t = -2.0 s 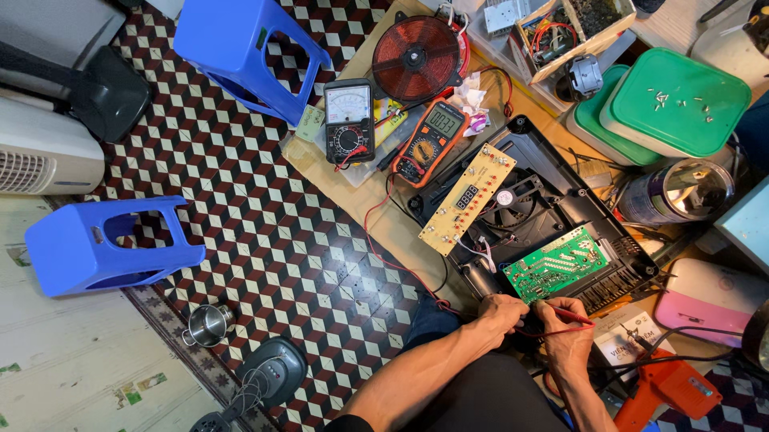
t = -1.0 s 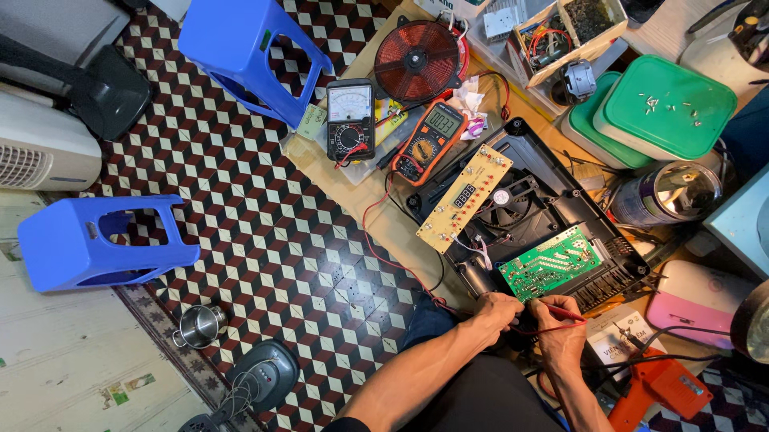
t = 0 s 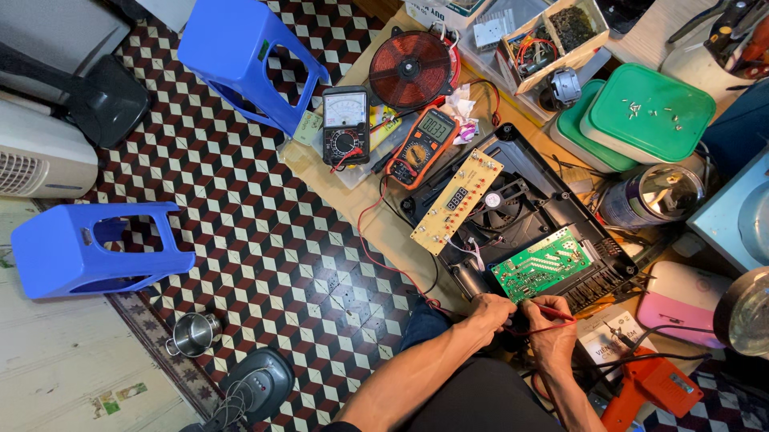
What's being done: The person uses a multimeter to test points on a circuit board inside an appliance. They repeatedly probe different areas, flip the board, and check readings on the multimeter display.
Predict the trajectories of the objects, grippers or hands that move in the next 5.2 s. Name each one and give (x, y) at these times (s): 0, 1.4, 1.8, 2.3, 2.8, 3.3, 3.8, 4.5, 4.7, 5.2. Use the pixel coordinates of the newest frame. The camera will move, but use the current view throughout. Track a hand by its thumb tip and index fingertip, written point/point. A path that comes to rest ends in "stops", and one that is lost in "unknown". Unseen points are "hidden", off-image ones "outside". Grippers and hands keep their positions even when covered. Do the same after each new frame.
red multimeter probe: (553, 312) (382, 219) (380, 227) (392, 223) (465, 271) (592, 354) (610, 392) (518, 320) (519, 310) (546, 299)
black multimeter probe: (508, 314) (382, 201) (383, 201) (394, 204) (467, 258) (597, 355) (614, 392) (513, 275) (521, 275) (541, 275)
left hand: (514, 306)/(513, 305) (368, 173)/(386, 184) (379, 178)/(385, 197) (395, 183)/(403, 186) (540, 262)/(536, 255) (601, 367)/(604, 354) (619, 402)/(622, 389) (534, 263)/(542, 274) (532, 255)/(529, 263) (548, 279)/(541, 266)
right hand: (527, 303)/(534, 304) (414, 175)/(420, 163) (423, 154)/(428, 149) (415, 145)/(421, 139) (582, 231)/(560, 228) (629, 275)/(603, 263) (632, 294)/(605, 284) (542, 322)/(532, 315) (518, 321)/(518, 306) (543, 305)/(525, 297)

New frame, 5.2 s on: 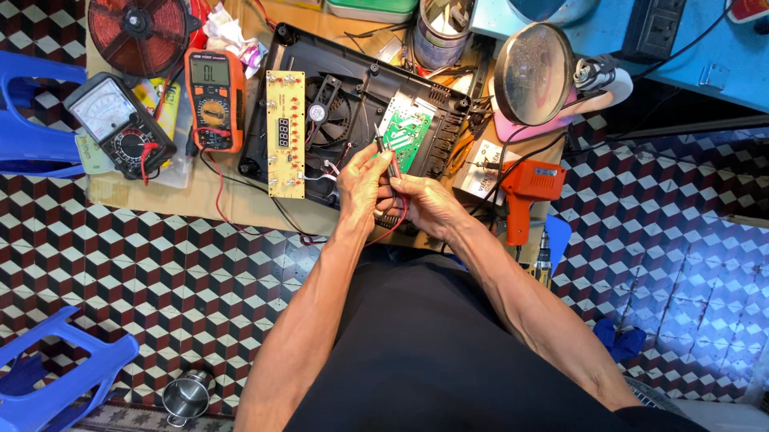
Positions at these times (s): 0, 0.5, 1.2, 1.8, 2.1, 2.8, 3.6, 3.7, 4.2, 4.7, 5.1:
red multimeter probe: (395, 172) (445, 173) (424, 191) (423, 197) (430, 196) (421, 201) (420, 197) stops
black multimeter probe: (382, 152) (358, 202) (389, 209) (383, 220) stops
left hand: (386, 153)/(381, 144) (356, 187)/(361, 179) (389, 198)/(393, 200) stops
right hand: (395, 178)/(380, 181) (435, 179)/(443, 145) (419, 189)/(422, 171) (406, 188)/(406, 187) (412, 188)/(417, 181) (400, 197)/(400, 194) (399, 193)/(399, 191) stops

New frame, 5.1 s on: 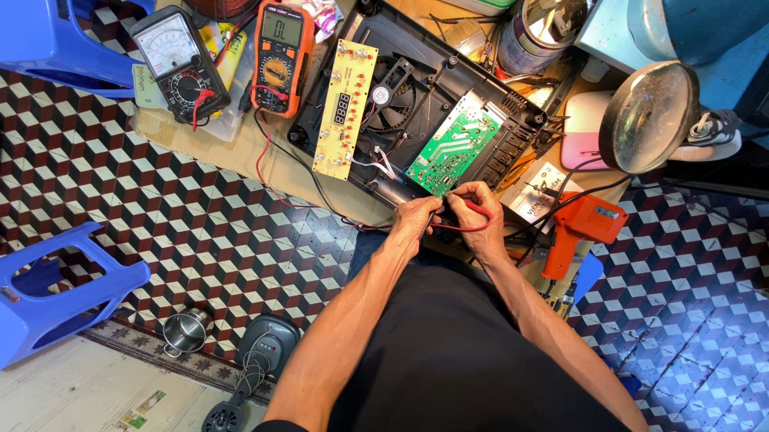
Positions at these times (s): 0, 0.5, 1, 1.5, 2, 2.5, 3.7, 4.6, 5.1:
left hand: (438, 201)/(440, 201) (439, 201)/(441, 202) (438, 201)/(440, 202) (439, 202)/(440, 203) (442, 212)/(444, 216) (441, 208)/(443, 210) stops

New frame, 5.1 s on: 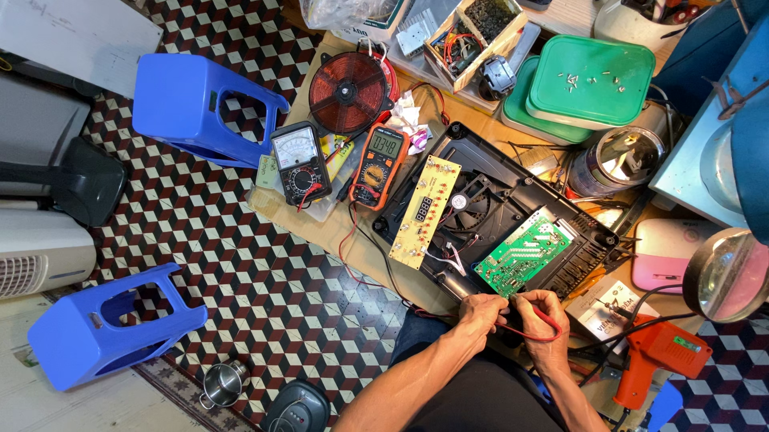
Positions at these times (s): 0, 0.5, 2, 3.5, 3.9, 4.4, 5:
red multimeter probe: (544, 316) (545, 318) (454, 222) (447, 215) stops
black multimeter probe: (501, 312) (501, 314) (448, 220) (449, 207) stops
green circuit board with heatsink: (524, 252) (524, 252) (524, 252) (508, 239) (519, 257) (516, 250) (513, 252)
left hand: (504, 301)/(505, 303) (504, 303)/(505, 304) (467, 234)/(466, 226) (502, 252)/(510, 245) (504, 242)/(525, 259) (496, 236)/(513, 250) (490, 243)/(495, 254)
right hand: (520, 298)/(523, 297) (521, 299)/(525, 298) (517, 321)/(546, 290) (540, 335)/(543, 338) (515, 300)/(519, 296) (493, 282)/(503, 274) (495, 285)/(507, 278)

